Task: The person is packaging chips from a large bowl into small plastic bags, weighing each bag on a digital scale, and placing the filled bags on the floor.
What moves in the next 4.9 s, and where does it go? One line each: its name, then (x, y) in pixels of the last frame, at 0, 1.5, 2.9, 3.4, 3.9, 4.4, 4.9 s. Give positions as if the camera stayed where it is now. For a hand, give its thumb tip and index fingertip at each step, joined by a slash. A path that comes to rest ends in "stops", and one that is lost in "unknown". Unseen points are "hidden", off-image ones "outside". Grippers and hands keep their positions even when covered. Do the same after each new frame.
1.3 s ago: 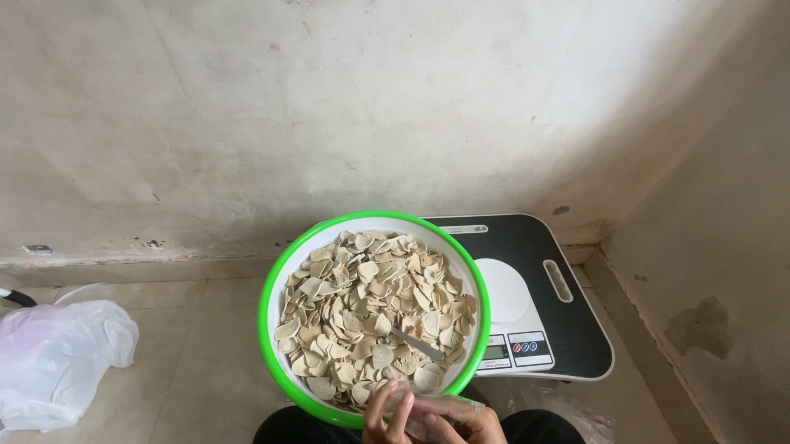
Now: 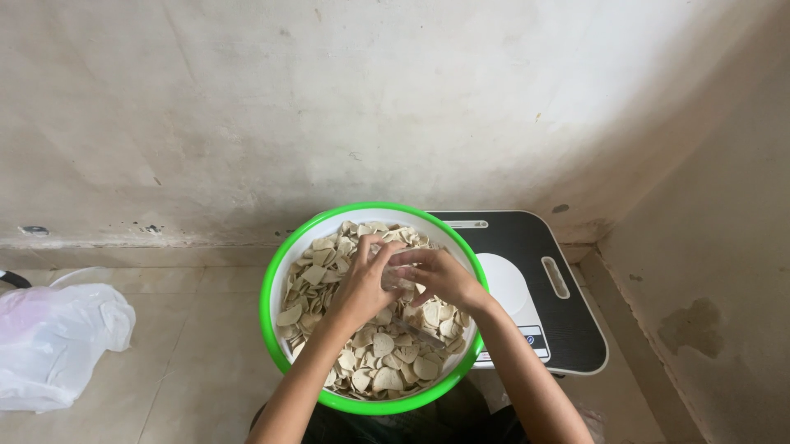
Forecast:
small clear plastic bag: (397, 274) (378, 246) stops
metal spoon: (423, 335) (436, 237) (445, 250) (419, 224) (455, 197) (446, 295) (439, 295)
left hand: (402, 292)/(404, 247) (388, 272)/(364, 226) (389, 271)/(363, 226) (390, 272)/(368, 226) (387, 269)/(359, 225) (391, 275)/(366, 229) (390, 277)/(366, 229)
right hand: (398, 273)/(393, 263) (466, 248)/(456, 239) (492, 237)/(467, 239) (440, 222)/(432, 215) (494, 207)/(488, 201) (464, 289)/(459, 289) (475, 286)/(463, 286)

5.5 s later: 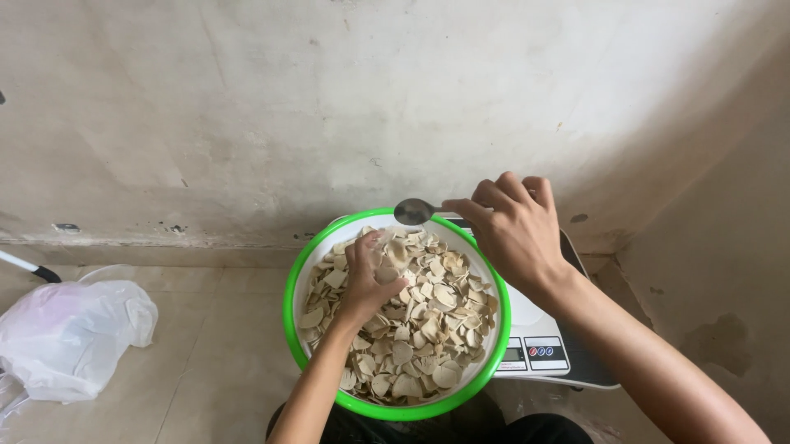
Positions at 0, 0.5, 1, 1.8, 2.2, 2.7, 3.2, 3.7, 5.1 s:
metal spoon: (436, 210) (450, 263) (437, 299) (465, 216) (424, 217) (414, 236) (444, 200) (440, 307) (438, 200)
right hand: (461, 211)/(450, 206) (466, 260)/(464, 261) (444, 295)/(437, 295) (494, 205)/(483, 206) (446, 208)/(443, 211) (440, 229)/(441, 235) (482, 198)/(477, 196) (466, 292)/(458, 292) (475, 203)/(461, 197)

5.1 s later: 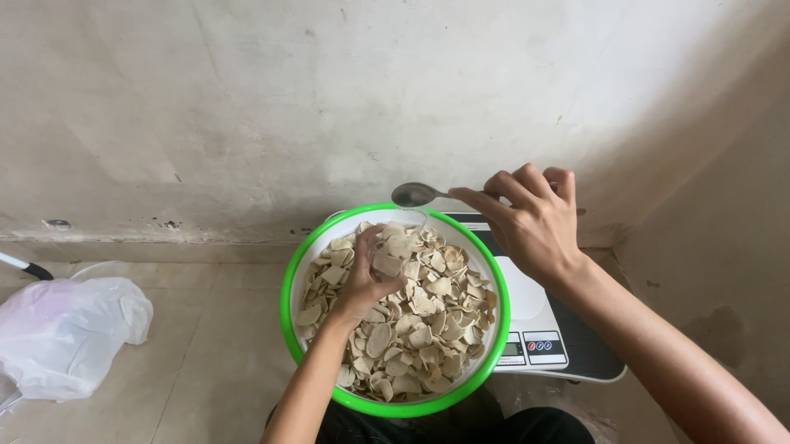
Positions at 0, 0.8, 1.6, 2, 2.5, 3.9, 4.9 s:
small clear plastic bag: (394, 248) (387, 243) (391, 253) (390, 250) (395, 252) (414, 243) (393, 278)
metal spoon: (438, 194) (458, 184) (450, 301) (452, 295) (458, 197) (434, 297) (434, 297)
left hand: (411, 279)/(390, 224) (408, 276)/(381, 220) (408, 281)/(386, 225) (408, 280)/(384, 225) (414, 282)/(394, 227) (400, 254)/(400, 235) (389, 281)/(391, 263)
right hand: (477, 197)/(462, 191) (508, 192)/(498, 188) (461, 304)/(453, 302) (478, 293)/(464, 291) (500, 190)/(484, 186) (399, 270)/(418, 231) (522, 271)/(519, 248)

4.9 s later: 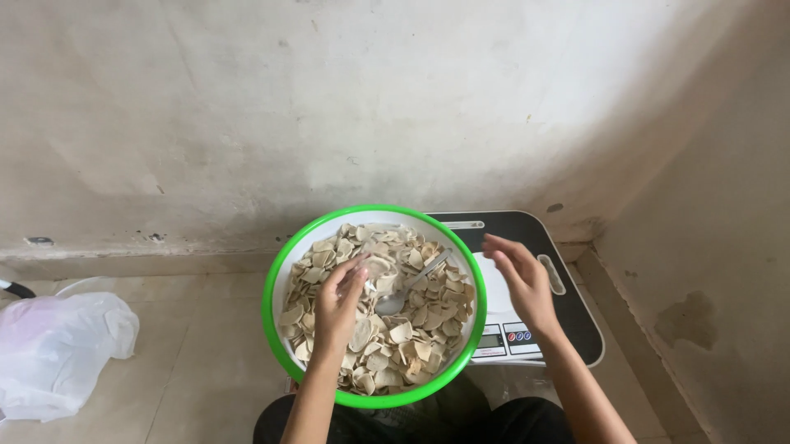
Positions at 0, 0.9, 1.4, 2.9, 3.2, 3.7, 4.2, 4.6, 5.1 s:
small clear plastic bag: (377, 273) (366, 282) (415, 279) (495, 279) (495, 279) (495, 279) (495, 279) (495, 279) (519, 262)
left hand: (367, 271)/(369, 254) (358, 288)/(356, 274) (405, 278)/(413, 265) (384, 331)/(364, 298) (382, 331)/(373, 303) (253, 378)/(237, 363) (176, 426)/(177, 397) (191, 411)/(181, 385) (252, 359)/(231, 348)
right hand: (491, 256)/(488, 235) (513, 356)/(512, 331) (460, 317)/(461, 263) (504, 297)/(517, 295) (538, 316)/(544, 314) (552, 327)/(554, 325) (549, 325)/(551, 324) (531, 278)/(526, 302) (542, 264)/(541, 267)

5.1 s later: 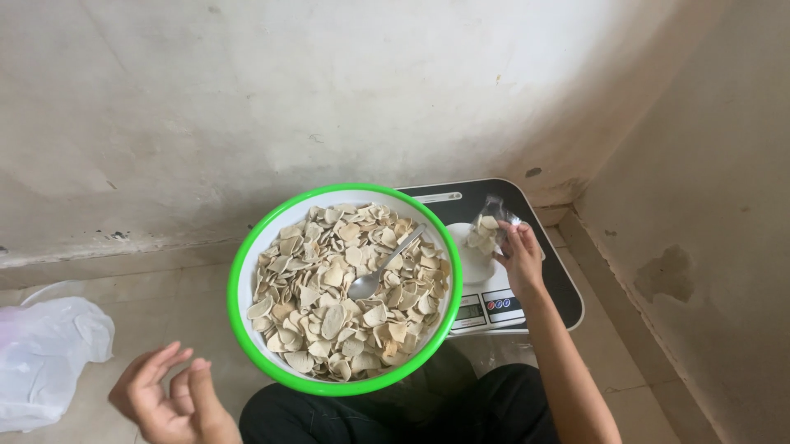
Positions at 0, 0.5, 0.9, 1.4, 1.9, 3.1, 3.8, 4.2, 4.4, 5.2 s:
small clear plastic bag: (490, 229) (409, 245) (378, 259) (366, 268) (360, 269) (352, 257) (487, 235) (471, 252) stops
left hand: (199, 362)/(172, 353) (403, 292)/(375, 227) (383, 288)/(371, 275) (366, 291)/(370, 270) (366, 291)/(365, 263) (348, 276)/(341, 249) (336, 356)/(331, 326) (315, 377)/(308, 352) (307, 395)/(306, 377) (289, 401)/(287, 388)
right hand: (514, 229)/(513, 232) (456, 221)/(452, 223) (400, 234)/(401, 224) (374, 287)/(380, 253) (366, 272)/(389, 252) (364, 261)/(364, 230) (508, 239)/(506, 240) (496, 258)/(508, 255) (547, 260)/(548, 266) (557, 275)/(556, 278)

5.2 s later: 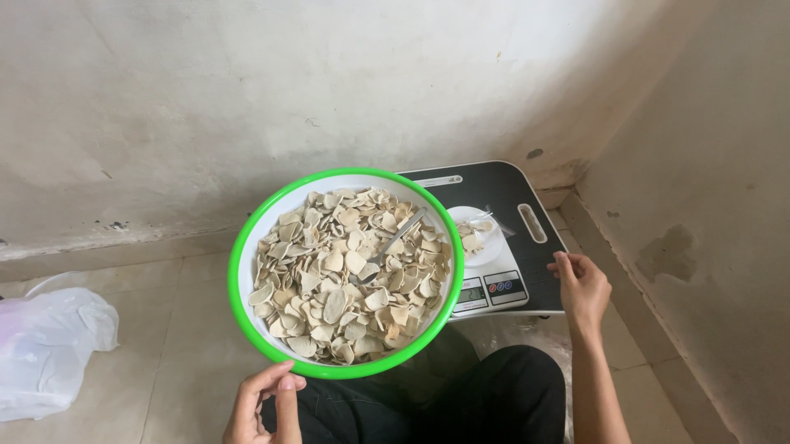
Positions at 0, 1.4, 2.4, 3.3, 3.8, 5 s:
small clear plastic bag: (474, 233) (474, 233) (362, 218) (341, 220) (351, 213) (479, 235)
left hand: (291, 383)/(288, 370) (286, 380)/(283, 368) (360, 244)/(347, 210) (342, 246)/(328, 214) (354, 243)/(335, 205) (185, 420)/(170, 405)
right hand: (561, 256)/(559, 260) (505, 230)/(504, 223) (385, 165)/(381, 158) (371, 163)/(378, 159) (356, 235)/(357, 190) (489, 244)/(493, 246)

